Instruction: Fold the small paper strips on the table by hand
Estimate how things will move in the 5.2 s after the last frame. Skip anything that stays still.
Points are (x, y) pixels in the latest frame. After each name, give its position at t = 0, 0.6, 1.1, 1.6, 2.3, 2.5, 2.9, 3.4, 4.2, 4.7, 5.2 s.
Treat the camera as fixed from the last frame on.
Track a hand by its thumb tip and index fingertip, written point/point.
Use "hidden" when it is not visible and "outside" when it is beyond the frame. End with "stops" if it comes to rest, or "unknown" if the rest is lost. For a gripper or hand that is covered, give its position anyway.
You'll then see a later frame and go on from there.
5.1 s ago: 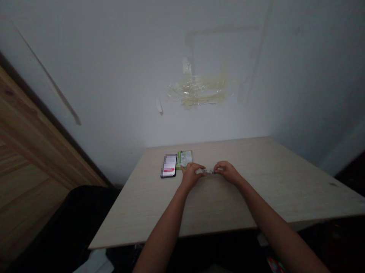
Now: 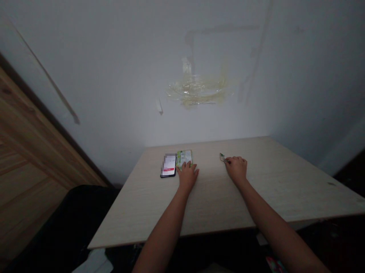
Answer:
green and white printed paper sheet: (184, 159) (184, 159) (184, 159) (185, 159) (186, 159) (186, 159) (194, 162) (203, 165) (205, 166) (209, 168) (207, 169)
left hand: (197, 170)/(197, 165) (196, 169)/(195, 164) (194, 168)/(193, 163) (193, 167)/(193, 164) (190, 167)/(192, 166) (190, 166)/(191, 166) (200, 168)/(200, 168) (207, 173)/(206, 172) (205, 174)/(204, 173) (204, 173)/(207, 169) (205, 175)/(207, 173)
right hand: (227, 161)/(226, 161) (229, 161)/(228, 161) (219, 166)/(217, 162) (213, 171)/(210, 169) (214, 171)/(210, 169) (214, 171)/(210, 169) (214, 170)/(210, 165) (212, 173)/(209, 172) (215, 170)/(212, 170) stops

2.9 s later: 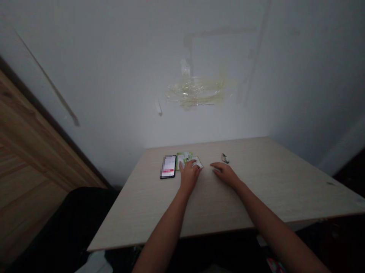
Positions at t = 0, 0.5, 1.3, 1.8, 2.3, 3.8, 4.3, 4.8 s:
green and white printed paper sheet: (194, 163) (203, 166) (205, 167) (209, 169) stops
left hand: (200, 169)/(200, 169) (206, 174)/(205, 173) (205, 175)/(204, 174) (204, 174)/(207, 170) (204, 176)/(206, 174) stops

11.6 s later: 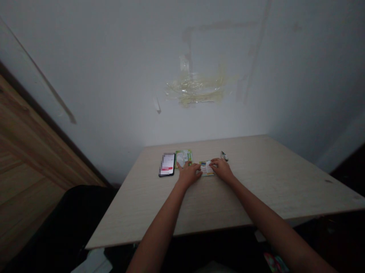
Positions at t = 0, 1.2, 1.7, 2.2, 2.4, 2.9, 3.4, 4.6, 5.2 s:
left hand: (201, 172)/(202, 170) (203, 169)/(202, 170) (204, 172)/(204, 167) (204, 171)/(206, 168) (204, 171)/(205, 168) (204, 172)/(205, 167) (204, 172)/(206, 168) (204, 171)/(206, 167) (209, 172)/(206, 167)
right hand: (212, 166)/(209, 166) (214, 174)/(209, 166) (214, 173)/(211, 168) (213, 168)/(211, 167) (212, 167)/(210, 165) (213, 167)/(209, 163) (213, 167)/(209, 162) (213, 169)/(211, 167) (214, 173)/(211, 169)

